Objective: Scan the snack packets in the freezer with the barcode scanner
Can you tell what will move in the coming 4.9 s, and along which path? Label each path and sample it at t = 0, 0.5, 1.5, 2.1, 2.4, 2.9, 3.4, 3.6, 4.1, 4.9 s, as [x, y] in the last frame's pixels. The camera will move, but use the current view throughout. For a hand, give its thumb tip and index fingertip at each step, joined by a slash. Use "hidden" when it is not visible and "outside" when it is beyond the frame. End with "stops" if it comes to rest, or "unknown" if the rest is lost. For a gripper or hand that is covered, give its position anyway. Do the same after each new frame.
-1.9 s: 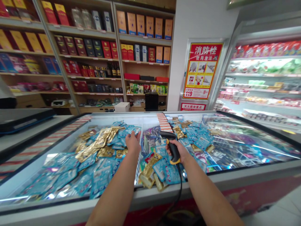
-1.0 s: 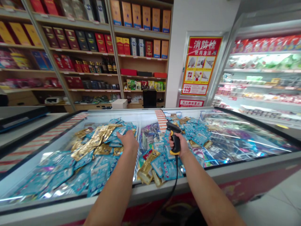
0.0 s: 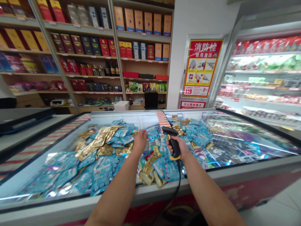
blue snack packet: [152, 132] [152, 132] [135, 127] [129, 128] [129, 128] [129, 128] hidden hidden hidden hidden
gold snack packet: [151, 161] [151, 161] [151, 161] [151, 161] [151, 161] [151, 159] [153, 150] [149, 135] [148, 130] [137, 128]
left hand: [146, 132]/[146, 132] [147, 132]/[147, 132] [131, 132]/[130, 129] [131, 130]/[127, 127] [152, 147]/[152, 144] [154, 155]/[154, 153] [153, 142]/[152, 144] [146, 133]/[145, 134] [144, 128]/[141, 131] [133, 130]/[131, 132]

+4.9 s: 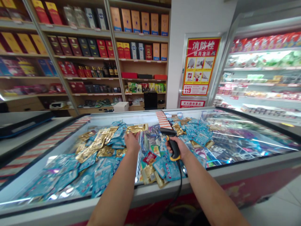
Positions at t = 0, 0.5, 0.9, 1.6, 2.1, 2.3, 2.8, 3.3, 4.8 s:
gold snack packet: [136, 129] [116, 131] [116, 131] [116, 131] [116, 131] [116, 131] [116, 131] [116, 131] hidden
blue and red snack packet: [150, 158] [150, 158] [150, 158] [148, 149] [156, 139] [154, 135] [155, 135] [155, 135] [119, 127]
left hand: [133, 131]/[130, 132] [121, 131]/[122, 131] [150, 154]/[149, 151] [151, 141]/[151, 142] [155, 143]/[152, 133] [152, 140]/[150, 132] [152, 138]/[150, 134] [152, 139]/[149, 135] [129, 129]/[121, 125]

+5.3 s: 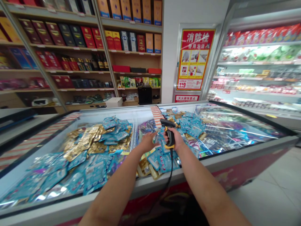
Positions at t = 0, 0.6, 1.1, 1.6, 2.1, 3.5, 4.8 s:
black and yellow barcode scanner: [170, 133] [168, 134] [167, 137] [166, 137] [166, 137] [177, 148] [170, 165]
blue snack packet: [159, 137] [142, 127] [141, 123] [142, 123] [136, 125] hidden hidden
gold snack packet: hidden [144, 167] [144, 167] [144, 167] [144, 167] [144, 167] [133, 146]
left hand: [159, 146]/[158, 134] [140, 129]/[141, 128] [141, 127]/[140, 126] [141, 127]/[140, 127] [139, 128]/[136, 128] [103, 164]/[105, 155] [129, 153]/[129, 152]
right hand: [168, 128]/[166, 130] [165, 129]/[164, 132] [162, 133]/[160, 136] [163, 133]/[161, 136] [163, 132]/[162, 135] [172, 145]/[171, 144] [164, 162]/[164, 163]

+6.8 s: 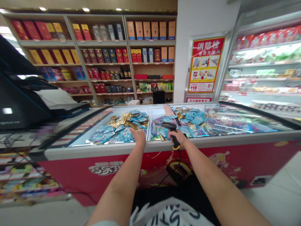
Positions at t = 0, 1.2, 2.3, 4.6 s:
left hand: [141, 131]/[133, 125] [147, 129]/[145, 124] [148, 129]/[147, 125] [148, 128]/[140, 122]

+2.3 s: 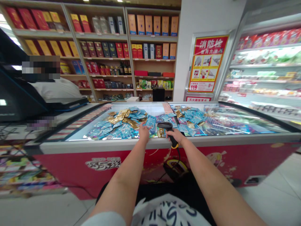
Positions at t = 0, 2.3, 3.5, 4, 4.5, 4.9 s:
left hand: [146, 126]/[146, 122] [146, 125]/[138, 119] [147, 126]/[148, 125] stops

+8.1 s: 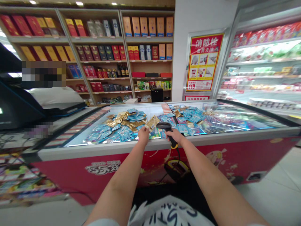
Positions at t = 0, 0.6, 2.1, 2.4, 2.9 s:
gold snack packet: [152, 123] [153, 122] [138, 123] stops
blue snack packet: hidden hidden [165, 133] [164, 132] [157, 128]
right hand: [166, 134]/[167, 136] [166, 134]/[167, 137] [167, 131]/[167, 132] stops

